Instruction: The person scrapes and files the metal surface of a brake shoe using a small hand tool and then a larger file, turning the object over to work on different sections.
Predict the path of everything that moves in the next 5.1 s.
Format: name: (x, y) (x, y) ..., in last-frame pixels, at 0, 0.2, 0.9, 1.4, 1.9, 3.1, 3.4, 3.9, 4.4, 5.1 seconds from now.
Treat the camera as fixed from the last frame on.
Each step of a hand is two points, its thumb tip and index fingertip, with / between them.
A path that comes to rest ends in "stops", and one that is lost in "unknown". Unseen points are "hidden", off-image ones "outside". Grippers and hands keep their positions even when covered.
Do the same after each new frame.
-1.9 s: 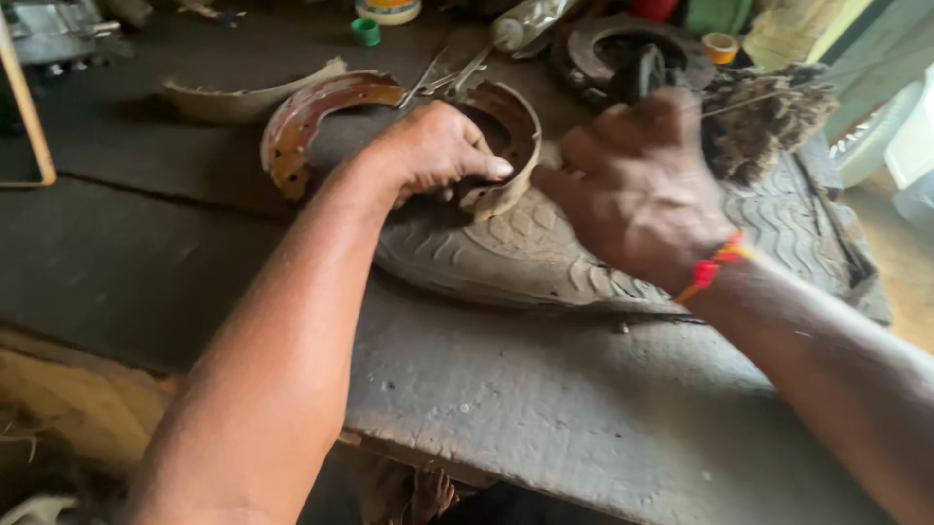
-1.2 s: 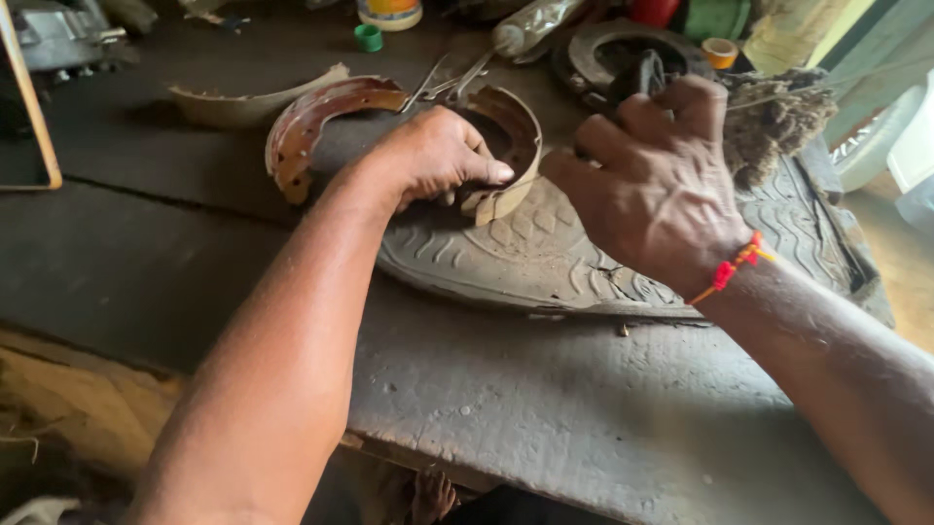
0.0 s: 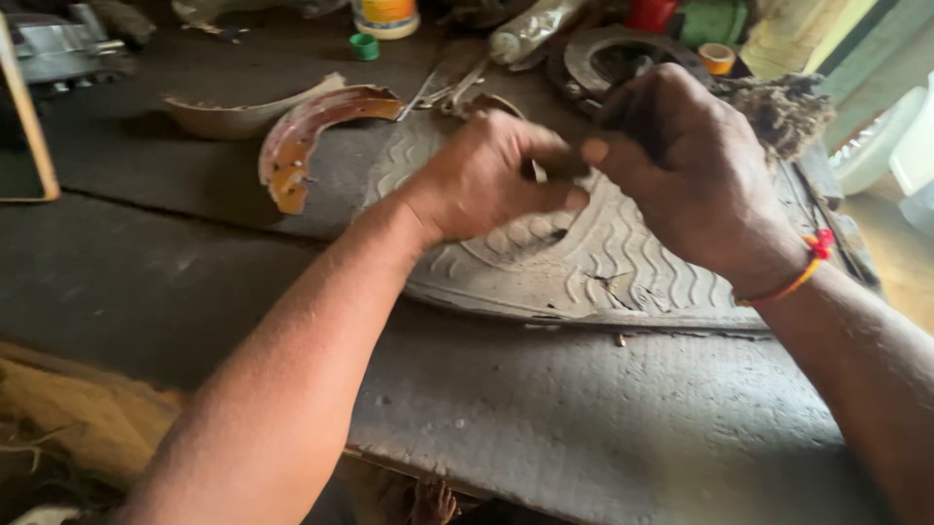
long thin dark file blade: (642, 95) (635, 102) (720, 90) (728, 89) (745, 75) (732, 71) (742, 63) (727, 70) (736, 63) (674, 98)
left hand: (580, 200)/(588, 167) (523, 165)/(509, 164) (496, 193)/(499, 173) stops
right hand: (599, 148)/(618, 122) (579, 177)/(610, 141) (543, 166)/(578, 139) (552, 158)/(583, 127) (589, 133)/(624, 114) (575, 144)/(599, 123) (578, 144)/(602, 123) (571, 139)/(596, 125) (576, 139)/(600, 116) (564, 146)/(589, 128)

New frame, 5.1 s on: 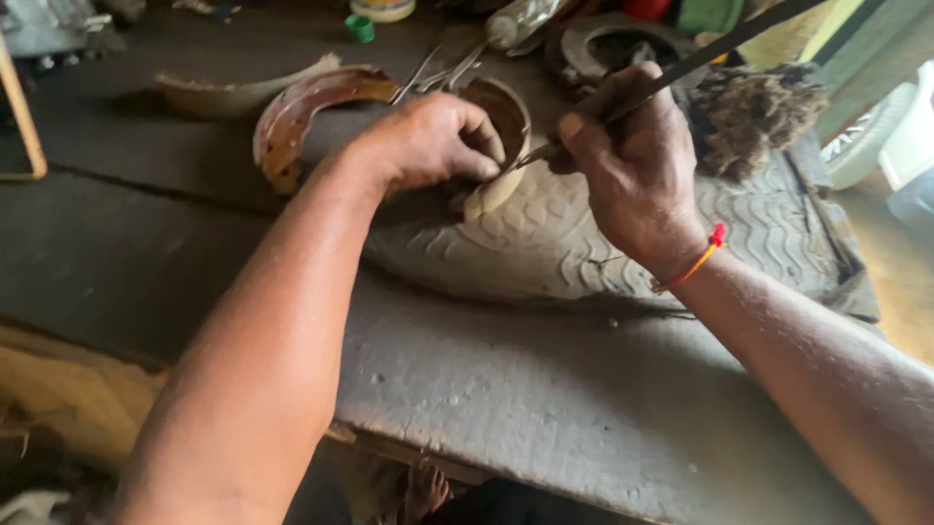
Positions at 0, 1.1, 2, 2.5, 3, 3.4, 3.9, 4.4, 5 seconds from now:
long thin dark file blade: (668, 77) (616, 100) (598, 113) (595, 113) (609, 106) (590, 106) (650, 78) (580, 128) (660, 92)
right hand: (558, 126)/(583, 108) (542, 134)/(565, 121) (530, 138)/(553, 127) (528, 148)/(550, 131) (520, 148)/(543, 133) (525, 147)/(547, 127) (536, 141)/(556, 126) (498, 184)/(520, 167) (494, 190)/(514, 171)

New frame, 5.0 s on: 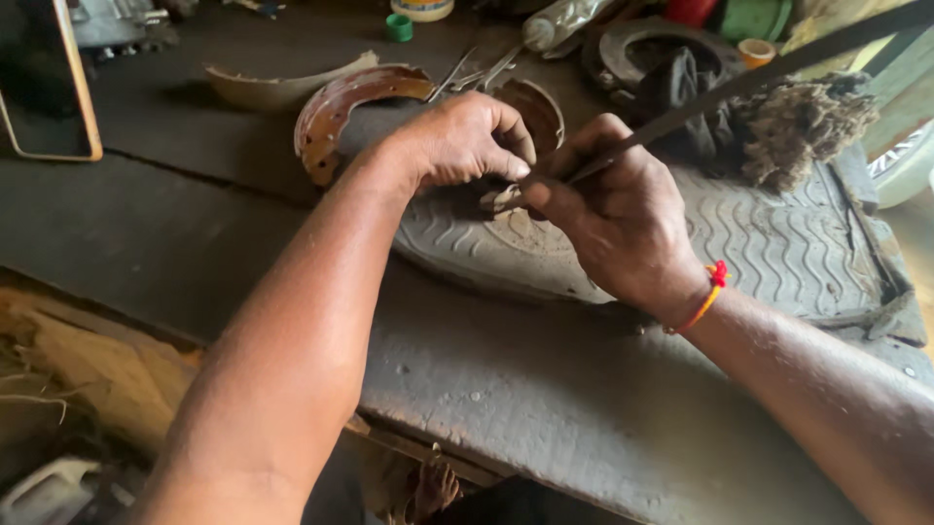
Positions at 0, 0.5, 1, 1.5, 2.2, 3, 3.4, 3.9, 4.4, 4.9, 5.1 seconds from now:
curved brake shoe with worn tan lining: (543, 139) (541, 150) (539, 148) (536, 150) (533, 152) (533, 184) (542, 169) (545, 167) stops
long thin dark file blade: (700, 104) (740, 87) (769, 63) (792, 61) (766, 55) (780, 52) (713, 74) (731, 77) (718, 79) (742, 64) (736, 66)
left hand: (517, 179)/(524, 162) (520, 174)/(519, 160) (529, 153)/(525, 128) (522, 160)/(530, 136) (522, 160)/(536, 135) (512, 182)/(532, 168) (522, 248)/(547, 137) (528, 235)/(552, 141) (528, 231)/(551, 141) (519, 221)/(551, 150) (516, 221)/(558, 144)
right hand: (525, 196)/(545, 178) (595, 140)/(613, 123) (589, 140)/(609, 128) (615, 117)/(633, 98) (600, 124)/(616, 104) (620, 113)/(634, 101) (613, 133)/(623, 122) (617, 116)/(633, 112) (605, 126)/(617, 118) (617, 115)/(625, 108) (616, 106)/(629, 104)

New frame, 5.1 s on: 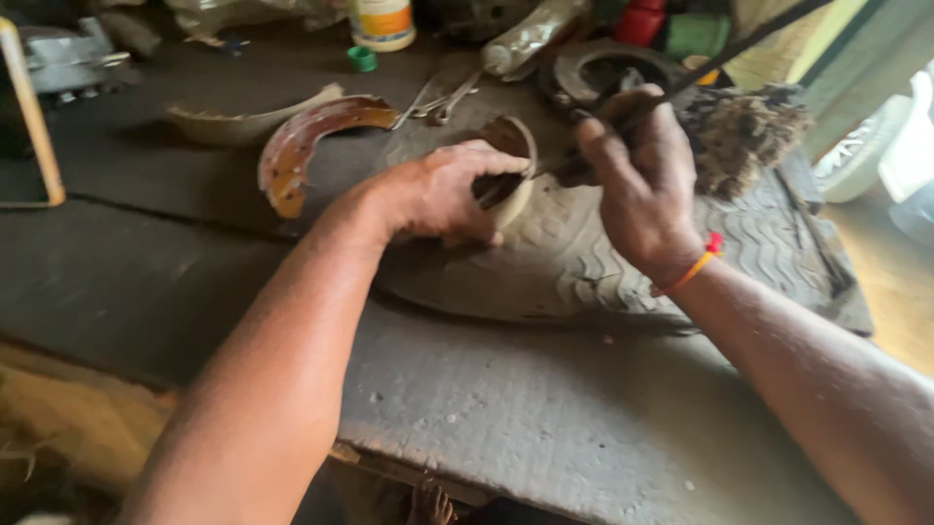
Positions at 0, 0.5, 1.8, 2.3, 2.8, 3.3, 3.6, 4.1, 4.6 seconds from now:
long thin dark file blade: (679, 88) (694, 86) (663, 97) (690, 89) (680, 95) (702, 86) (701, 81) (649, 104) (666, 87)
left hand: (491, 237)/(527, 162) (485, 248)/(531, 170) (513, 224)/(528, 182) (517, 214)/(524, 183) (503, 225)/(526, 175) (509, 220)/(525, 181) (510, 219)/(528, 178) (492, 231)/(524, 180) (491, 229)/(523, 182)
right hand: (575, 127)/(587, 124) (591, 131)/(599, 129) (582, 138)/(589, 138) (603, 120)/(610, 119) (588, 131)/(596, 129) (587, 138)/(589, 133) (602, 125)/(608, 122) (586, 132)/(596, 131) (591, 132)/(598, 130)

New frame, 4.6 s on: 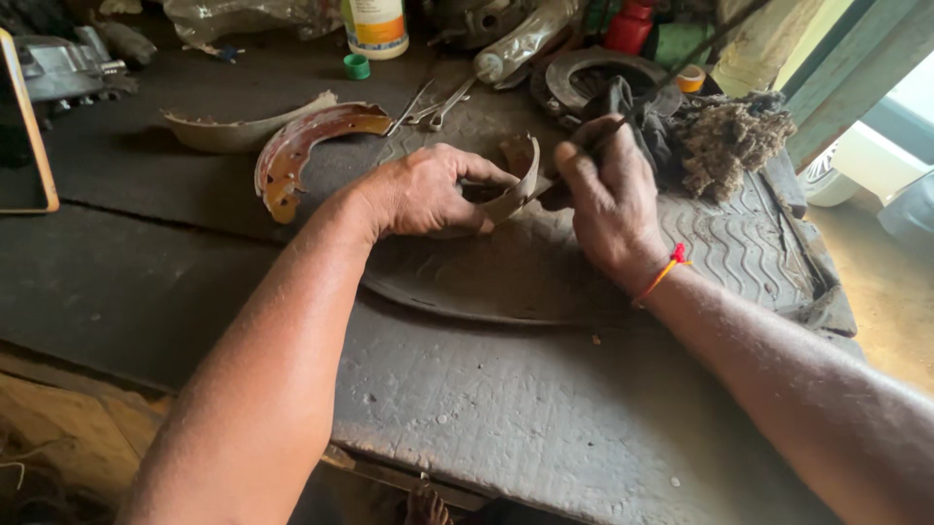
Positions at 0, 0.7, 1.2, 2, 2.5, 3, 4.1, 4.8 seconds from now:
long thin dark file blade: (652, 93) (648, 104) (688, 90) (700, 87) (683, 87) (664, 88) (675, 91) (692, 81)
left hand: (484, 232)/(516, 186) (481, 229)/(510, 186) (496, 223)/(517, 186) (519, 209)/(523, 184) (516, 211)/(520, 185) (520, 210)/(522, 187) (513, 215)/(519, 190) (510, 225)/(510, 186)
right hand: (580, 137)/(588, 135) (584, 133)/(591, 134) (605, 126)/(607, 120) (584, 136)/(593, 131) (567, 136)/(581, 128) (581, 133)/(590, 129) (582, 137)/(588, 133) (602, 124)/(607, 119)

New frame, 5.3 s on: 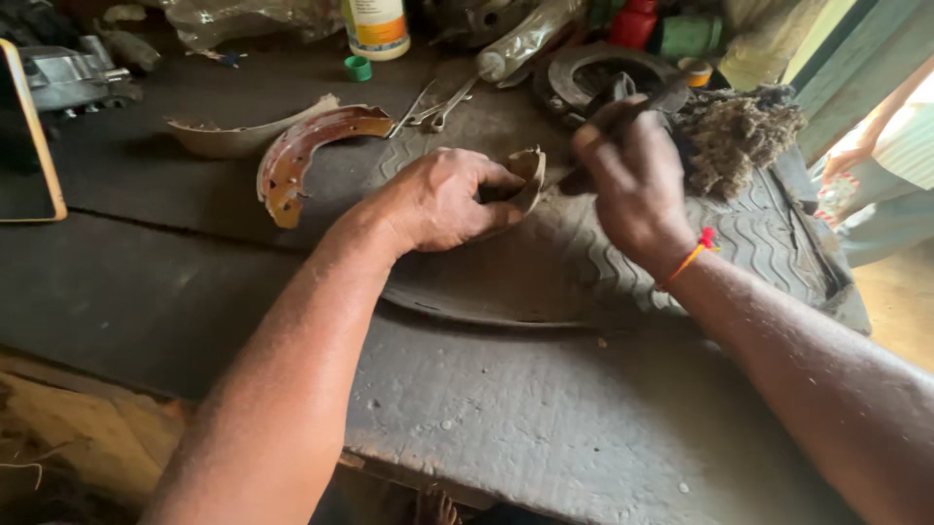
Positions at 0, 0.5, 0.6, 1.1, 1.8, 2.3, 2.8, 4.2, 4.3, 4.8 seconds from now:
long thin dark file blade: (671, 90) (714, 75) (694, 84) (670, 101) (634, 116) (636, 116) (658, 100) (698, 75) (688, 67) (686, 89)
left hand: (518, 216)/(524, 186) (515, 222)/(523, 196) (515, 222)/(528, 192) (521, 220)/(511, 185) (537, 224)/(513, 181) (522, 210)/(499, 197) (526, 217)/(532, 190) (515, 239)/(532, 186) stops
right hand: (598, 133)/(605, 123) (606, 121)/(612, 116) (596, 130)/(601, 126) (596, 131)/(601, 127) (577, 141)/(584, 139) (590, 135)/(596, 130) (599, 119)/(604, 119) (588, 119)/(600, 119) (595, 117)/(607, 114) (599, 117)/(608, 120)

